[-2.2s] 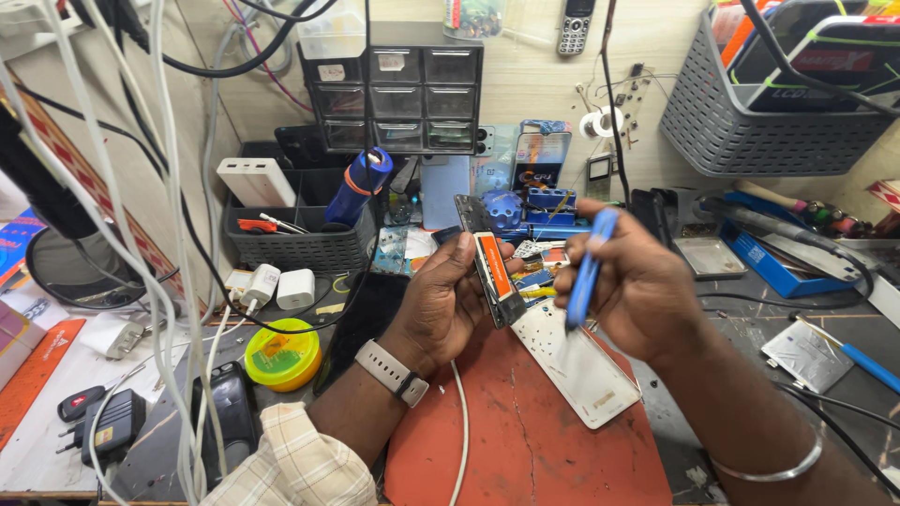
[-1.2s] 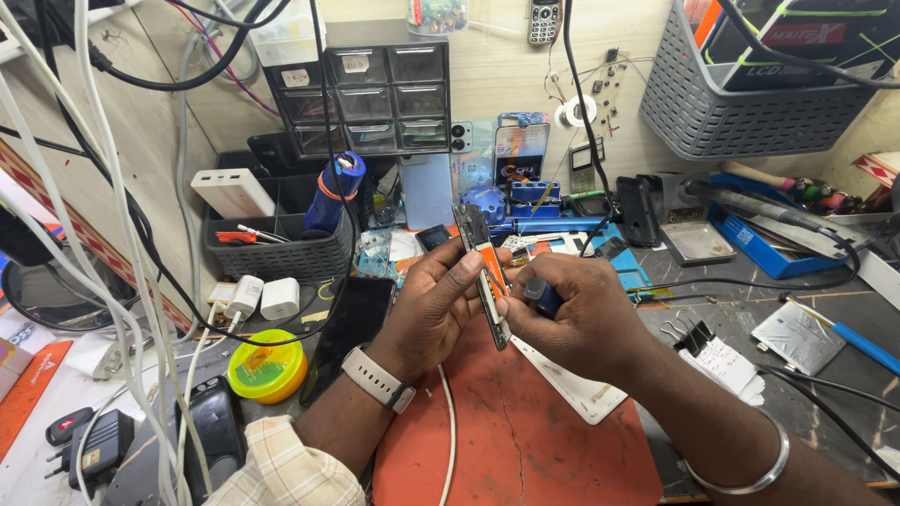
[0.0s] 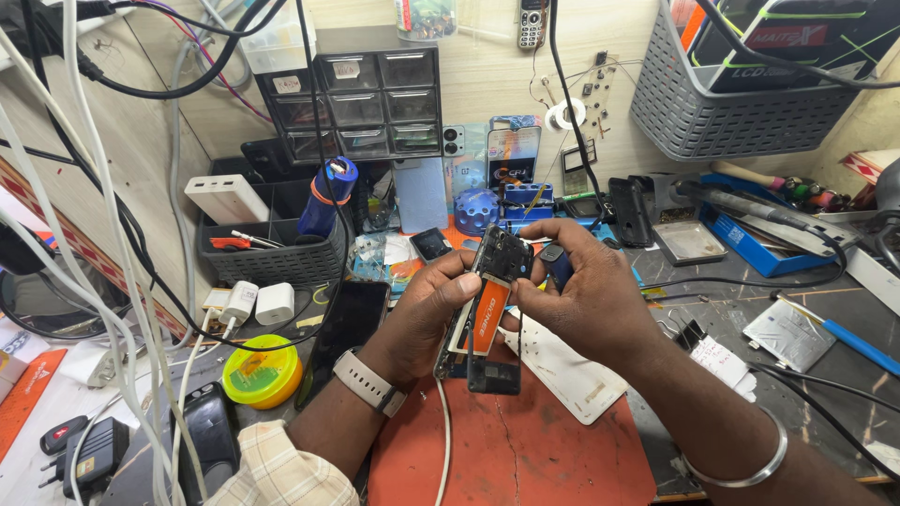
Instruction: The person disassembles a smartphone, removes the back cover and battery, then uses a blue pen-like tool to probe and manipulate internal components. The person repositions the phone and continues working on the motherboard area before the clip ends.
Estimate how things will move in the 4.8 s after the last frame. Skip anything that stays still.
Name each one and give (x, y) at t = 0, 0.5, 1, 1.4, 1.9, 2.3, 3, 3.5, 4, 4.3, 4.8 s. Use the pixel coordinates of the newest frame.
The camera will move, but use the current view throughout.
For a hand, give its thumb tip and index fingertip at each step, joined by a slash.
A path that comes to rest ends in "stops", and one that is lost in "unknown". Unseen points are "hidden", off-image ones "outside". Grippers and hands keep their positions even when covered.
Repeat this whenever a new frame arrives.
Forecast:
smartphone body with circuit board: (471, 304) (463, 304) (443, 292) (446, 301) (451, 302) (452, 304) (455, 305) (456, 306) (449, 302) (453, 317) (464, 327)
orange and white battery: (485, 315) (477, 318) (454, 300) (457, 307) (461, 309) (460, 312) (464, 315) (467, 316) (460, 308) (457, 318) (474, 330)
black plastic phone midframe: (498, 312) (491, 318) (456, 295) (459, 306) (463, 306) (463, 310) (467, 312) (470, 313) (462, 305) (457, 319) (474, 331)
blue pen-like electric screwdriver: (555, 264) (558, 270) (624, 247) (576, 224) (577, 228) (576, 230) (580, 231) (582, 231) (618, 222) (594, 240) (628, 220)
left hand: (473, 278)/(502, 268) (459, 270)/(504, 281) (429, 246)/(491, 264) (438, 253)/(495, 255) (447, 259)/(492, 260) (451, 263)/(491, 263) (456, 267)/(495, 266) (458, 266)/(497, 266) (443, 254)/(499, 263) (451, 265)/(523, 276) (469, 275)/(534, 287)
right hand: (518, 289)/(525, 235) (508, 294)/(519, 249) (649, 184)/(613, 236) (572, 241)/(583, 209) (569, 248)/(585, 216) (567, 253)/(582, 218) (572, 253)/(587, 218) (572, 252)/(588, 218) (608, 232)/(641, 185) (584, 253)/(600, 210) (625, 210)/(617, 181)

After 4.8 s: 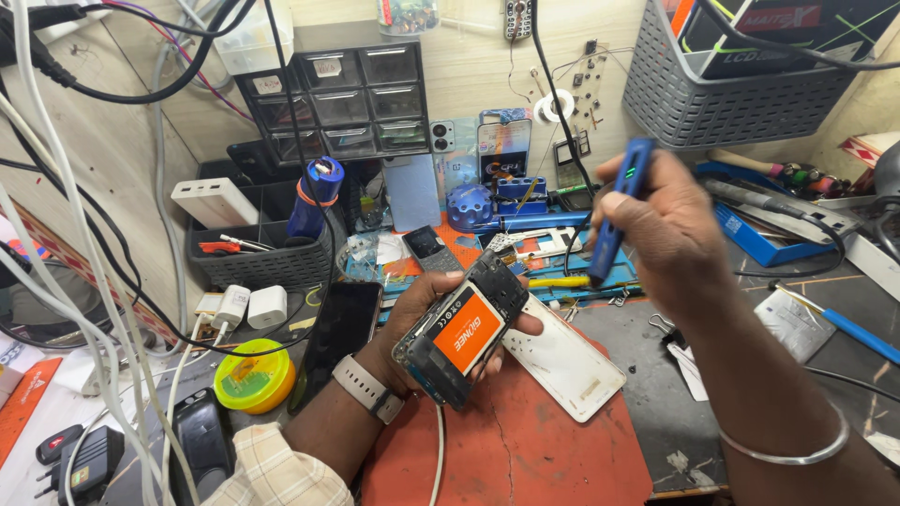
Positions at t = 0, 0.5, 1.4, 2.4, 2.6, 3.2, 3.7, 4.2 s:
smartphone body with circuit board: (456, 326) (459, 324) (472, 328) (433, 297) (431, 293) (443, 297) (455, 296) (456, 295)
orange and white battery: (465, 329) (475, 336) (481, 343) (438, 300) (434, 297) (446, 304) (458, 302) (457, 300)
black plastic phone midframe: (465, 330) (481, 333) (483, 331) (475, 314) (568, 354) (517, 372) stops
blue pen-like electric screwdriver: (617, 214) (531, 268) (516, 297) (582, 235) (629, 256) (568, 263) (588, 278) (620, 302)
left hand: (459, 273)/(525, 284) (470, 284)/(511, 292) (481, 291)/(514, 297) (423, 250)/(480, 246) (413, 243)/(480, 245) (422, 248)/(487, 246) (430, 251)/(491, 254) (428, 254)/(478, 264)
right hand: (613, 203)/(605, 173) (493, 306)/(500, 259) (508, 310)/(497, 244) (535, 287)/(561, 269) (614, 306)/(605, 296) (561, 289)/(558, 261) (537, 272)/(546, 253) (469, 346)/(474, 285)

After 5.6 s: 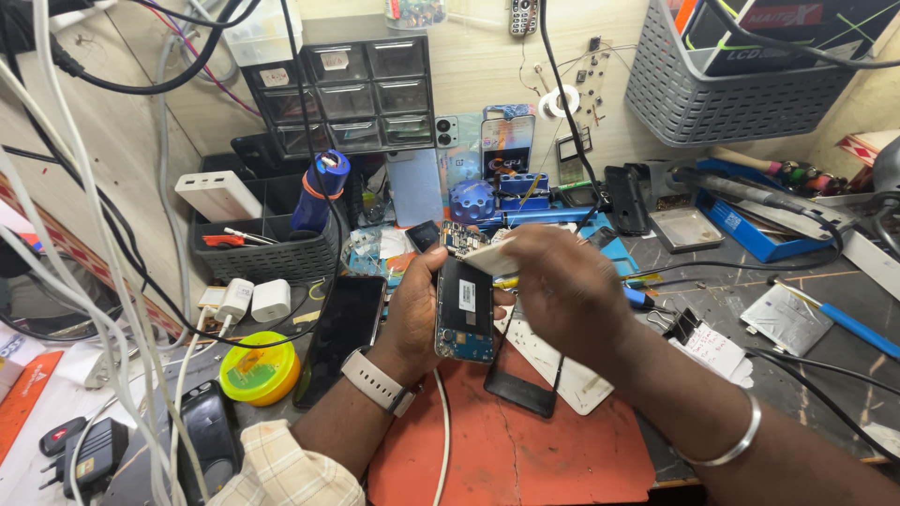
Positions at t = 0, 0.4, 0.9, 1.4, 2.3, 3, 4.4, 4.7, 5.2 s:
smartphone body with circuit board: (465, 295) (450, 280) (460, 287) (498, 269) (501, 281) (497, 281) (495, 280) (493, 269) (476, 254)
orange and white battery: (491, 257) (548, 318) (541, 342) stops
left hand: (437, 249)/(495, 257) (418, 240)/(466, 220) (439, 258)/(474, 241) (462, 262)/(475, 257) (465, 284)/(468, 235) (457, 282)/(458, 224) (456, 278)/(454, 219) (465, 271)/(443, 215) (458, 267)/(471, 246)
right hand: (519, 258)/(510, 246) (539, 284)/(523, 278) (516, 301)/(513, 287) (522, 257)/(511, 256) (523, 258)/(514, 260) (518, 260)/(513, 261) (516, 262)/(512, 262) (517, 255)/(514, 253) (516, 269)/(513, 248)

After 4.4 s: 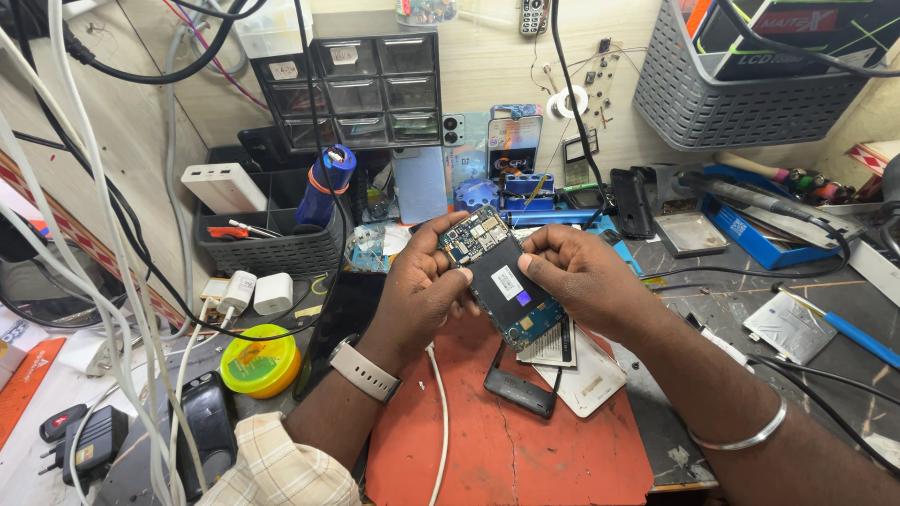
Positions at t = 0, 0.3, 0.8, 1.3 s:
smartphone body with circuit board: (502, 278) (501, 268) (484, 252) (472, 255)
left hand: (463, 275)/(463, 216) (473, 269)/(451, 212) (466, 265)/(480, 244) (467, 260)/(474, 247)
right hand: (525, 261)/(520, 261) (526, 254)/(522, 251) (524, 268)/(522, 247) (508, 293)/(508, 280)

